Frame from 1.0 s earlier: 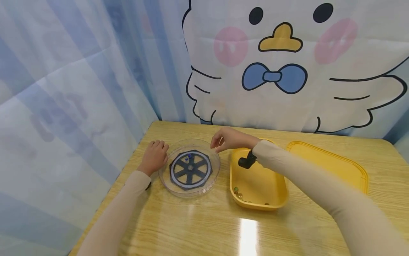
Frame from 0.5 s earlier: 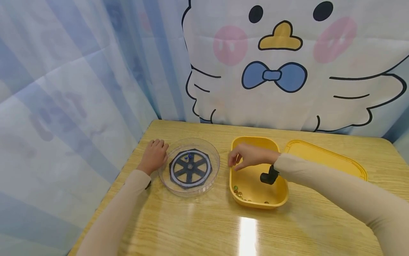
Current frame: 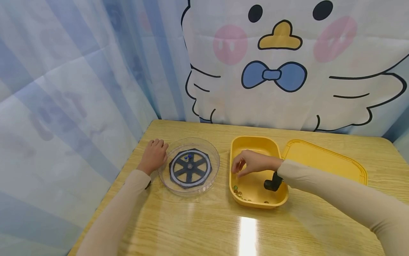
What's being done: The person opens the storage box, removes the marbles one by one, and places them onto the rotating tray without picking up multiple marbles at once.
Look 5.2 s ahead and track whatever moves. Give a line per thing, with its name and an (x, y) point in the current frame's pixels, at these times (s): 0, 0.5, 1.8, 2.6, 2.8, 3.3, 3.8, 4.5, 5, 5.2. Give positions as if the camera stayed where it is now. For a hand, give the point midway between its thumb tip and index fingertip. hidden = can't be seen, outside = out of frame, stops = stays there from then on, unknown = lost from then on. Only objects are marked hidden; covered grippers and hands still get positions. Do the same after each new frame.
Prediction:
green glass marble: (235, 188) (235, 188) (237, 189) (237, 170) (232, 165) (211, 151) (198, 151) (196, 159) stops
right hand: (236, 176) (236, 183) (237, 189) (237, 172) (233, 166) (212, 153) (198, 151) (198, 159) stops

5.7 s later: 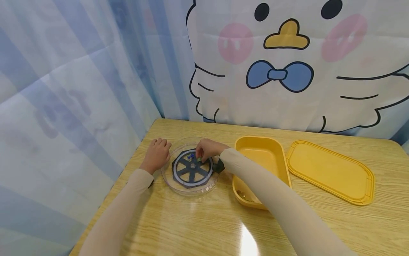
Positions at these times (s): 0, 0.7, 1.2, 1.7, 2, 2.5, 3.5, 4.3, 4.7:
right hand: (201, 160) (203, 157) (217, 161) (240, 177) (243, 184) (240, 189) (239, 189) (241, 188) (242, 184)

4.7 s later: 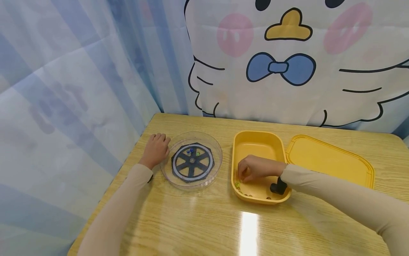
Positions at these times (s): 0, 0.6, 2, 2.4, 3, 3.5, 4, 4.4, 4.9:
amber glass marble: (241, 180) (237, 166) (182, 160) stops
right hand: (241, 179) (237, 166) (183, 160) (183, 162) (183, 162) (183, 162) (189, 159) (212, 159) (239, 165)

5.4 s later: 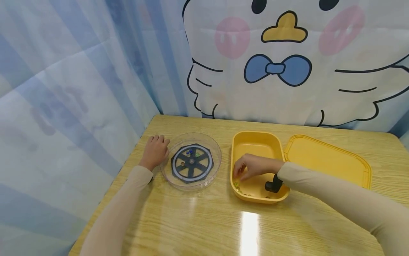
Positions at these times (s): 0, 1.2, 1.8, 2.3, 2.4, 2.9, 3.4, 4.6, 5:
yellow-green glass marble: (236, 184) (238, 185) (239, 175) (228, 157) (223, 155) (200, 153) (192, 160) (195, 167) (195, 166)
right hand: (239, 179) (238, 186) (239, 176) (229, 158) (224, 155) (201, 154) (193, 162) (196, 166) (199, 160)

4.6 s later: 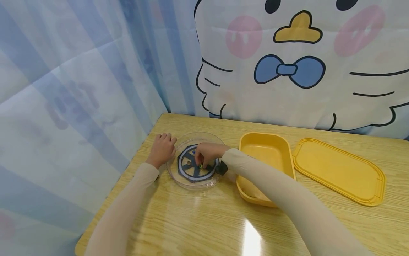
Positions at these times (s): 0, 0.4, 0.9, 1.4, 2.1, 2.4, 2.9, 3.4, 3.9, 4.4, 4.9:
clear glass marble: hidden hidden hidden hidden hidden hidden hidden (246, 190) (245, 190) (246, 188) (247, 175)
right hand: (202, 166) (205, 160) (230, 168) (247, 181) (245, 190) (245, 191) (245, 192) (245, 193) (247, 194) (246, 190) (246, 176)

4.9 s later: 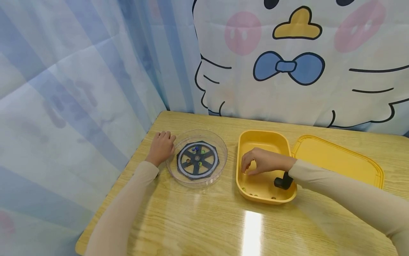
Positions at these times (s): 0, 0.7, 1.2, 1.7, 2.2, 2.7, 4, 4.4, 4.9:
clear glass marble: (246, 173) (229, 149) (214, 144) (208, 154) (208, 159) stops
right hand: (245, 174) (229, 150) (215, 145) (209, 154) (209, 160) (210, 161) (214, 158) (229, 166) (245, 176)

